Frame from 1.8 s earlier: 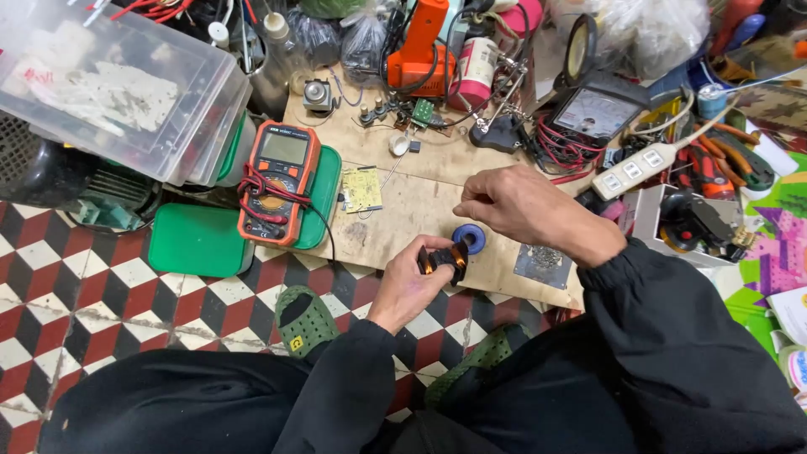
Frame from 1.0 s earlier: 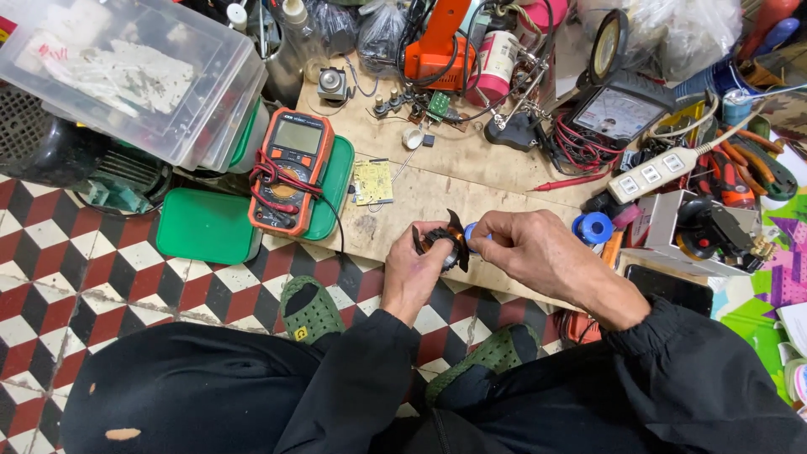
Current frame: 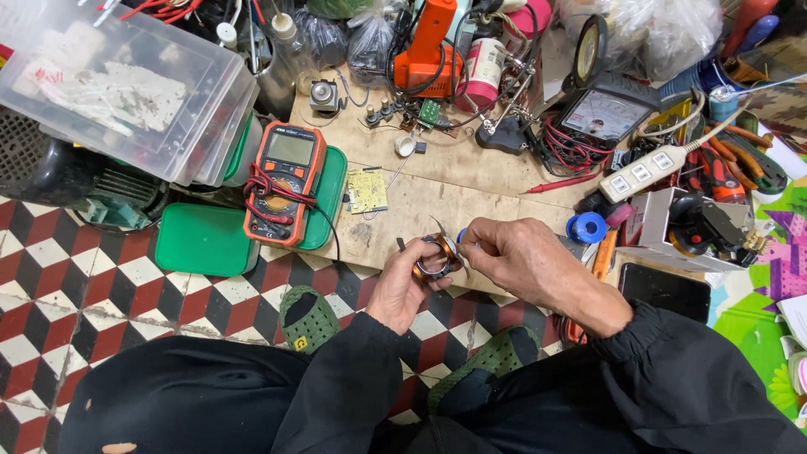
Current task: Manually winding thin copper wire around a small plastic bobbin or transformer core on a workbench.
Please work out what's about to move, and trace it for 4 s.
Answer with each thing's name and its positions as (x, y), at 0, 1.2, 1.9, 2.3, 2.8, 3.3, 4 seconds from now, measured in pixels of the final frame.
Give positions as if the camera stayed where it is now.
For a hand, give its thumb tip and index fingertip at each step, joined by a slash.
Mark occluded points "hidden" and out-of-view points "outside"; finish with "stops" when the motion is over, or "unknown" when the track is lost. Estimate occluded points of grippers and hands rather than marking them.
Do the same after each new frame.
black motor stator core with copper windings: (432, 255) (421, 253) (445, 260) (467, 280) (457, 271) (444, 261) (449, 256)
left hand: (438, 245)/(441, 238) (419, 237)/(420, 239) (445, 245)/(447, 246) (473, 288)/(468, 260) (465, 285)/(465, 261) (450, 271)/(450, 249) (449, 272)/(440, 239)
right hand: (469, 251)/(478, 262) (466, 263)/(475, 275) (476, 251)/(477, 263) (476, 240)/(469, 242) (480, 238)/(472, 244) (475, 244)/(480, 258) (484, 266)/(497, 277)

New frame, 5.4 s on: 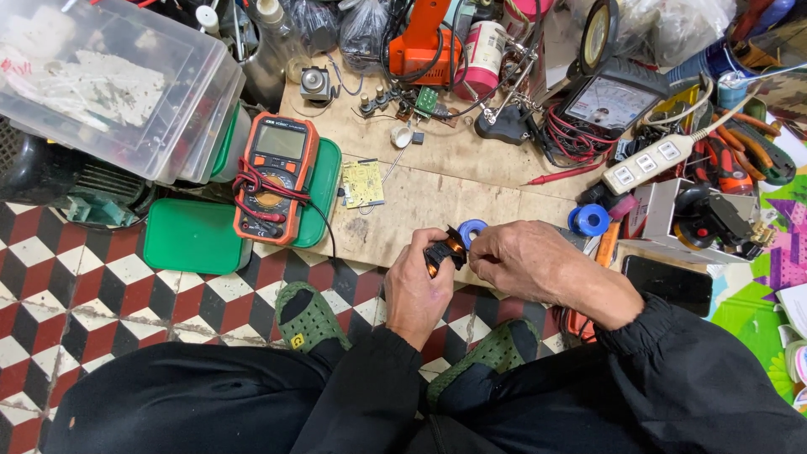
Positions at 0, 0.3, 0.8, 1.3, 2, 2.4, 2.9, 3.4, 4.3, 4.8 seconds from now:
black motor stator core with copper windings: (444, 253) (447, 257) (448, 257) (448, 258) (448, 262) (450, 264) (448, 259) (445, 252) (463, 257) (482, 279)
left hand: (447, 260)/(443, 238) (442, 260)/(450, 241) (442, 261)/(443, 239) (443, 257)/(450, 239) (448, 263)/(442, 246) (450, 266)/(444, 243) (445, 253)/(434, 239) (442, 238)/(432, 232) (454, 234)/(457, 238) (496, 281)/(485, 259)
right hand: (480, 268)/(491, 276) (478, 269)/(490, 275) (478, 270)/(490, 280) (478, 272)/(493, 282) (483, 271)/(499, 282) (479, 252)/(488, 262) (488, 268)/(510, 284) (493, 269)/(506, 284) (498, 255)/(490, 265) (493, 241)/(482, 242)

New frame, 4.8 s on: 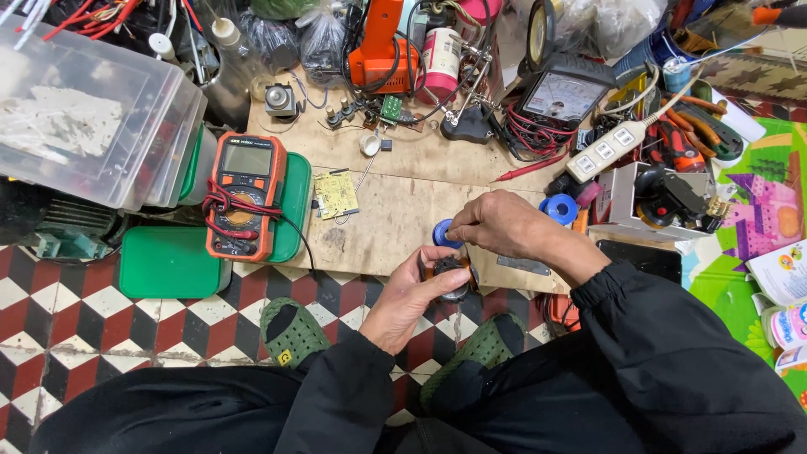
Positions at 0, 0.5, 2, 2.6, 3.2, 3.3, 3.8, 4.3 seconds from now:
black motor stator core with copper windings: (451, 274) (439, 263) (427, 251) (427, 252) (426, 251) (424, 250) (415, 250) (421, 255)
blue spool of copper wire with green label: (446, 233) (446, 233) (446, 233) (446, 233) (446, 233) (446, 233) (453, 263) (451, 268)
left hand: (463, 274)/(453, 254) (465, 275)/(442, 247) (449, 257)/(428, 235) (452, 258)/(429, 237) (442, 247)/(424, 235) (440, 244)/(421, 234) (419, 234)/(411, 235) (414, 237)/(416, 241)
right hand: (460, 236)/(450, 239) (462, 233)/(455, 240) (465, 246)/(480, 257) (461, 255)/(481, 267) (463, 261)/(485, 273) (464, 261)/(485, 273) (460, 263)/(470, 278) (458, 268)/(460, 277)

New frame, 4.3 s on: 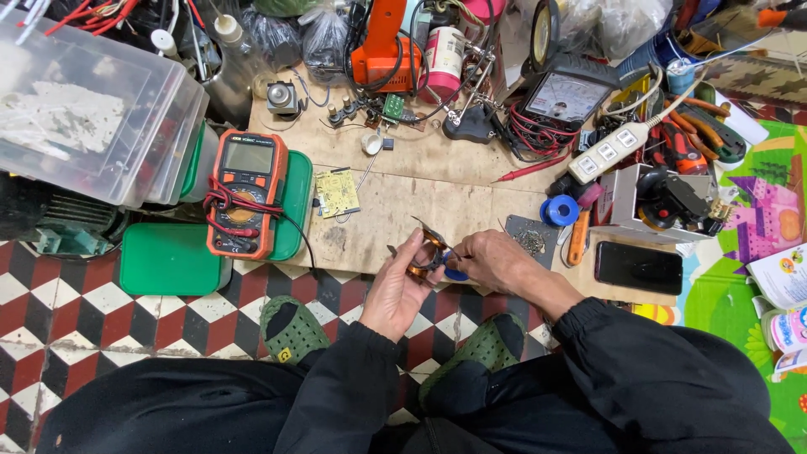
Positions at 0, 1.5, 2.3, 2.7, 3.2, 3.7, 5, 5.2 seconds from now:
black motor stator core with copper windings: (425, 253) (404, 249) (396, 279) (385, 291) (372, 288) (362, 284) (355, 275) (355, 276)
blue spool of copper wire with green label: (455, 266) (448, 265) (516, 237) (517, 239) (517, 238) (523, 241) (545, 246) (550, 254)
left hand: (418, 235)/(420, 240) (397, 226)/(404, 227) (382, 263)/(404, 251) (368, 273)/(383, 251) (353, 273)/(368, 252) (339, 263)/(372, 244) (331, 256)/(361, 242) (335, 258)/(362, 246)
right hand: (462, 267)/(463, 276) (428, 271)/(455, 249) (521, 224)/(484, 220) (525, 223)/(470, 232) (523, 224)/(474, 228) (526, 222)/(477, 216) (548, 223)/(496, 217) (550, 223)/(493, 221)

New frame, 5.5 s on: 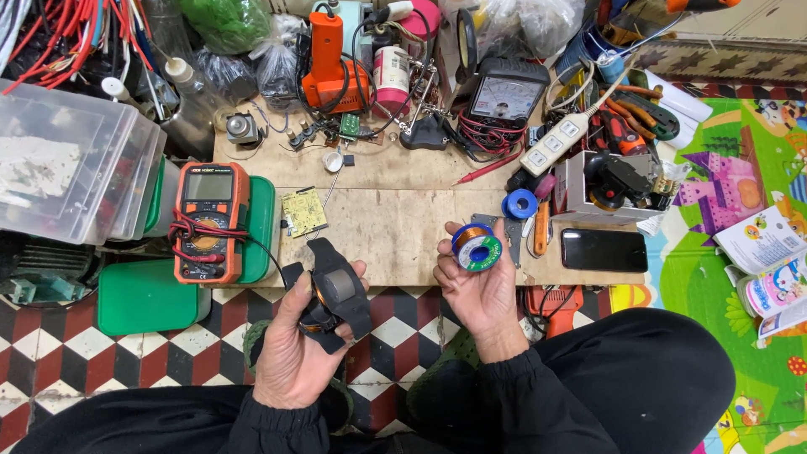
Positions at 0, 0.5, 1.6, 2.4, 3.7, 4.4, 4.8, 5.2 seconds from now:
black motor stator core with copper windings: (328, 296) (329, 295) (329, 294) (317, 287) (267, 282) (261, 279) (320, 298) (323, 271)
blue spool of copper wire with green label: (477, 247) (474, 246) (470, 248) (453, 256) (454, 259) (441, 231) (418, 189) hidden
left hand: (303, 279)/(334, 265) (303, 280)/(327, 269) (306, 279)/(329, 270) (288, 274)/(323, 260) (230, 274)/(264, 241) (222, 273)/(251, 238) (303, 285)/(323, 271) (310, 253)/(333, 244)
right hand: (505, 222)/(451, 225) (487, 232)/(450, 229) (484, 233)/(445, 234) (476, 228)/(447, 235) (474, 228)/(442, 240) (428, 208)/(432, 218) (407, 200)/(426, 177) (374, 171)/(387, 148)

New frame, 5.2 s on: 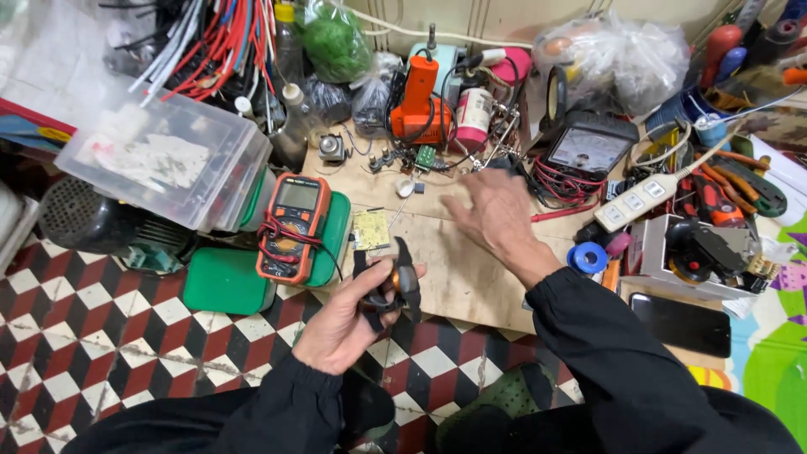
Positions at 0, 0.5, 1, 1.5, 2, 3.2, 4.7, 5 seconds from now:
black motor stator core with copper windings: (390, 285) (427, 260) (425, 262) (434, 268) (426, 262) (444, 292) (435, 285) (433, 282)
left hand: (382, 267)/(402, 263) (444, 251)/(439, 248) (441, 280)/(432, 246) (449, 285)/(439, 255) (440, 264)/(427, 249) (449, 291)/(448, 280) (440, 279)/(439, 272) (437, 274)/(433, 271)
right hand: (446, 201)/(462, 181) (457, 218)/(452, 254) (458, 235)/(469, 242) (466, 249)/(470, 254) (463, 271)/(463, 283) (465, 256)/(469, 262) (455, 289)/(464, 296) (456, 290)/(463, 299)

